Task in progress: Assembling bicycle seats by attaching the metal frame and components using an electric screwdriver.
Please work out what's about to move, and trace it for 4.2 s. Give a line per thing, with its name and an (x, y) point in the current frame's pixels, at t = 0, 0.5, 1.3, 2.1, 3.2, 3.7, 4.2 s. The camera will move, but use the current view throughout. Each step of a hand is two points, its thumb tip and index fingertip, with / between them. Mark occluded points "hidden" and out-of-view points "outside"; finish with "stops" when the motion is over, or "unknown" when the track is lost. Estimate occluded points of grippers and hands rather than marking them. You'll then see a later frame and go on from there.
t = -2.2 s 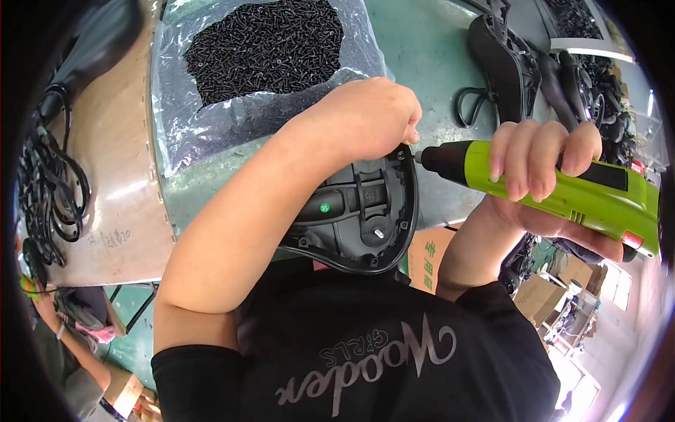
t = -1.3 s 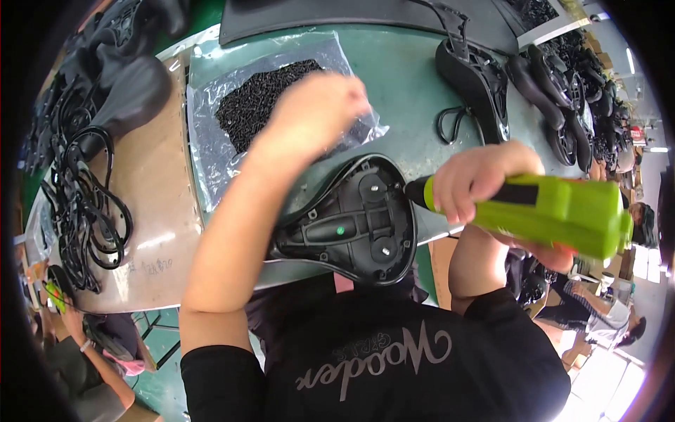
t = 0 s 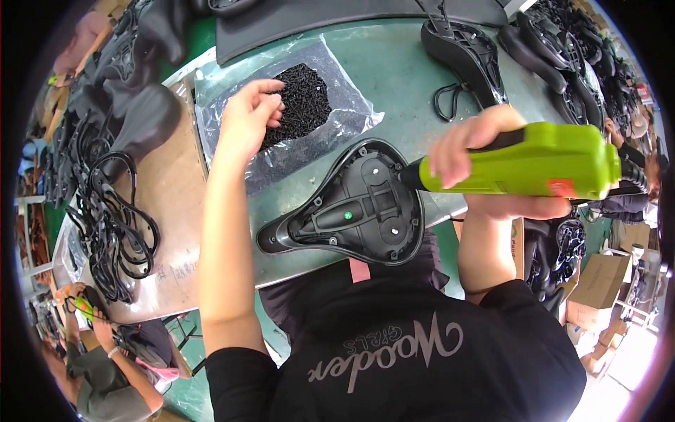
green electric screwdriver: (512, 164) (533, 181) (534, 189) (443, 91) (499, 127) (454, 113) (429, 104)
black bicycle saddle: (353, 208) (353, 208) (353, 208) (372, 219) (369, 216) (365, 222) (363, 223)
small black screw: hidden (375, 184) (378, 162) (327, 117) (387, 148) hidden hidden
left hand: (281, 98)/(281, 102) (364, 162)/(377, 187) (365, 151)/(373, 170) (376, 188)/(362, 172) (376, 174)/(366, 173) (379, 171)/(369, 172) (377, 164)/(368, 170)
right hand: (568, 234)/(478, 137) (622, 247)/(605, 169) (599, 250)/(579, 176) (523, 101)/(465, 60) (599, 164)/(537, 98) (533, 123)/(446, 89) (472, 111)/(416, 106)

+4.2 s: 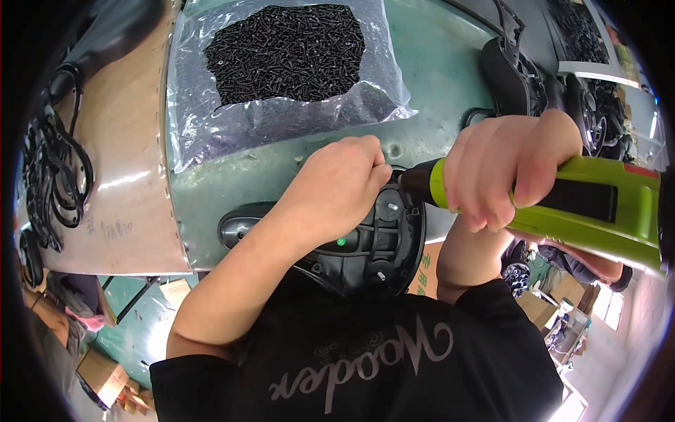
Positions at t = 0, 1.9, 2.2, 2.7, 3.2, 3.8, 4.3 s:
green electric screwdriver: (543, 198) (542, 256) (545, 250) (545, 234) (525, 301) (485, 286) (443, 261)
small black screw: hidden hidden (303, 72) (325, 237) hidden hidden hidden
left hand: (384, 167)/(369, 168) (279, 61)/(280, 49) (292, 81)/(293, 77) (316, 236)/(326, 235) (309, 198)/(320, 177) (313, 203)/(319, 188) (316, 206)/(321, 192)
right hand: (574, 239)/(535, 196) (600, 329)/(587, 245) (608, 328)/(613, 245) (640, 311)/(647, 231) (579, 395)/(597, 327) (583, 395)/(510, 296) (559, 396)/(435, 284)

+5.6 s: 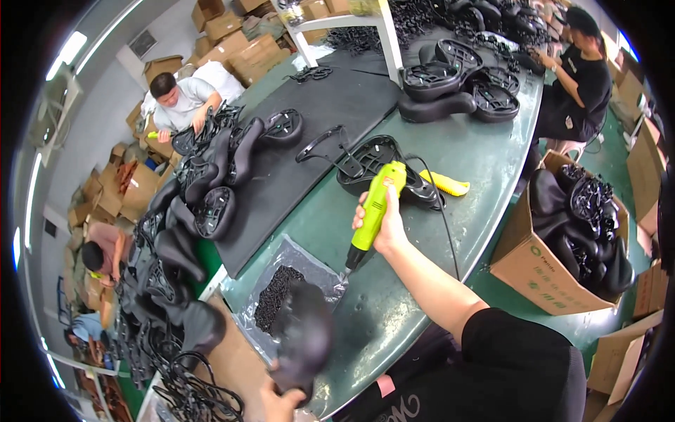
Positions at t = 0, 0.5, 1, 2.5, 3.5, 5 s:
green electric screwdriver: (374, 209) (368, 213) (370, 207) (333, 286) (326, 277) (323, 340)
black bicycle saddle: (303, 335) (370, 69) (352, 89) stops
black saddle rim frame: (327, 148) (327, 148) (299, 153) (252, 366) (242, 371) (240, 368)
left hand: (302, 388)/(281, 362) (333, 113)/(319, 111) (327, 178)/(321, 159) (282, 399)/(274, 397) (272, 396)/(251, 388) (269, 399)/(243, 396)
right hand: (389, 184)/(360, 201) (381, 190)/(357, 205) (385, 184)/(358, 189) (326, 298)/(321, 286) (349, 260)/(312, 262) (334, 366)/(302, 359)

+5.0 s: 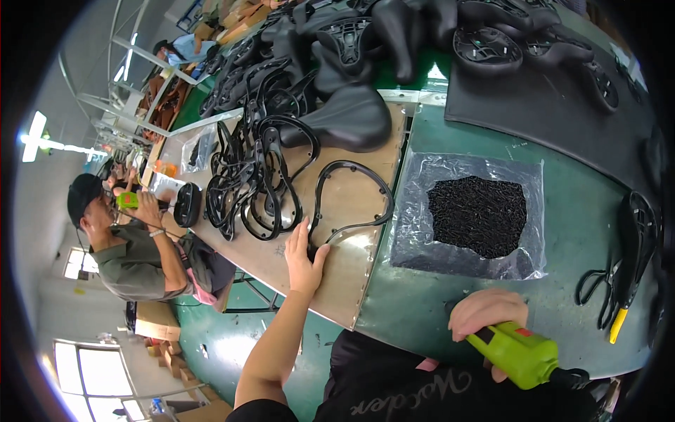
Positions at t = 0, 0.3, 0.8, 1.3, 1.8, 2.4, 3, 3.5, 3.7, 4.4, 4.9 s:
green electric screwdriver: (515, 351) (510, 330) (486, 347) (520, 330) (492, 336) (586, 358) (599, 329) (596, 320) (593, 326) (593, 366) (575, 359)
black bicycle saddle: (487, 50) (487, 50) (487, 50) (493, 49) (375, 270) (458, 311) (458, 311) (461, 313) (459, 311) (485, 325) (485, 325)
black saddle rim frame: (348, 203) (331, 202) (331, 202) (331, 202) (331, 202) (331, 202) (370, 215) (469, 313) (466, 311) (486, 323) (486, 323)
left hand: (328, 247)/(308, 219) (304, 246)/(286, 225) (413, 93)/(406, 84) (472, 54)/(472, 64) (347, 307)/(361, 294) (426, 361)/(437, 348) (348, 262)/(321, 216) (405, 341)/(429, 291) (402, 336)/(419, 285) (464, 237)/(465, 222) (458, 208)/(452, 202)
right hand: (483, 377)/(469, 332) (482, 370)/(461, 312) (458, 350)/(453, 320) (492, 366)/(476, 306) (465, 365)/(456, 309) (582, 388)/(591, 318) (614, 340)/(599, 297) (598, 333)/(587, 286) (591, 343)/(587, 287) (577, 391)/(590, 328) (546, 380)/(564, 334)

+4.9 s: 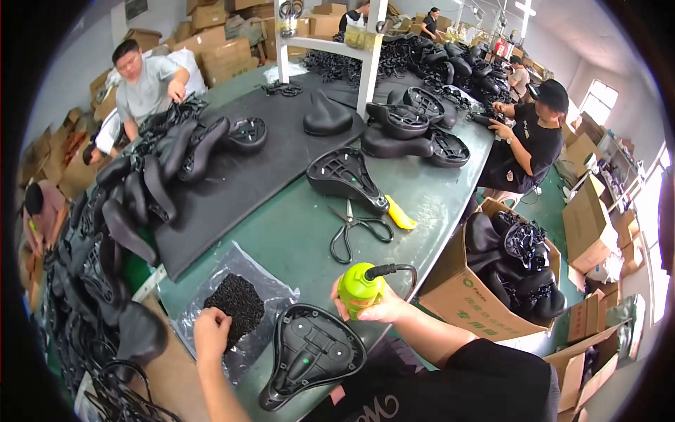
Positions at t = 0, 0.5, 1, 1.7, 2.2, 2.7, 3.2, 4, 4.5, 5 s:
green electric screwdriver: (361, 288) (385, 281) (376, 302) (347, 325) (357, 364) (321, 230) (310, 261) (287, 321) (230, 413) outside
black bicycle saddle: (311, 353) (311, 353) (311, 353) (311, 353) (311, 353) (312, 347) (309, 352) (305, 359) (302, 373) (294, 378)
black saddle rim frame: (311, 353) (311, 353) (311, 353) (311, 353) (311, 353) (310, 350) (308, 355) (304, 361) (301, 376) (292, 380)
small black screw: hidden hidden (302, 385) (306, 389) (300, 383) (281, 289) (286, 326) (270, 383) hidden hidden
left hand: (227, 320)/(222, 322) (222, 339)/(221, 328) (293, 390)/(289, 375) (297, 390)/(290, 382) (297, 386)/(289, 383) (294, 396)/(262, 380) (291, 399)/(264, 384) (288, 400)/(264, 387) (291, 397)/(268, 385) (291, 392)/(267, 384)
right hand: (359, 321)/(334, 294) (374, 304)/(357, 279) (451, 271)/(386, 249) (406, 287)/(326, 293) (433, 376)/(367, 359) (361, 190)/(323, 199) (340, 215)/(301, 226) (325, 285)/(254, 300) outside/(215, 419) outside

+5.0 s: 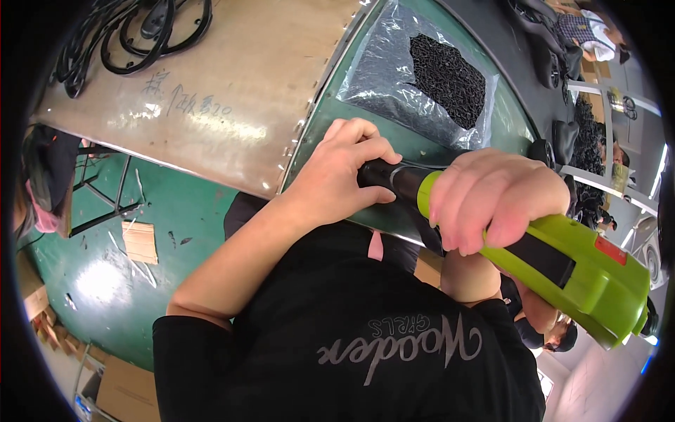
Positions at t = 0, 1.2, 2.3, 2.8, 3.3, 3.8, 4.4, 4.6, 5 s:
green electric screwdriver: (527, 241) (597, 277) (556, 261) (555, 265) (559, 261) (557, 253) (555, 272) (551, 277) (547, 285)
black bicycle saddle: (406, 192) (432, 203) (463, 205) (463, 205) (463, 205) (463, 205) (448, 201) (428, 194) (430, 195)
black saddle rim frame: (401, 190) (427, 201) (461, 203) (461, 203) (461, 203) (461, 203) (446, 199) (426, 193) (427, 194)
small black screw: hidden hidden hidden hidden (451, 113) (460, 218) (481, 210) hidden hidden
left hand: (381, 194)/(393, 161) (367, 202)/(384, 161) (420, 74)/(418, 65) (430, 62)/(433, 57) (449, 111)/(457, 102) (464, 216)/(454, 196) (429, 213)/(442, 182) (393, 223)/(408, 200) (397, 221)/(402, 208)
right hand: (525, 331)/(506, 229) (587, 307)/(567, 252) (542, 299)/(544, 233) (536, 294)/(541, 230) (550, 295)/(548, 232) (598, 300)/(601, 256) (570, 344)/(591, 292) (575, 338)/(585, 280) (557, 361)/(577, 299)

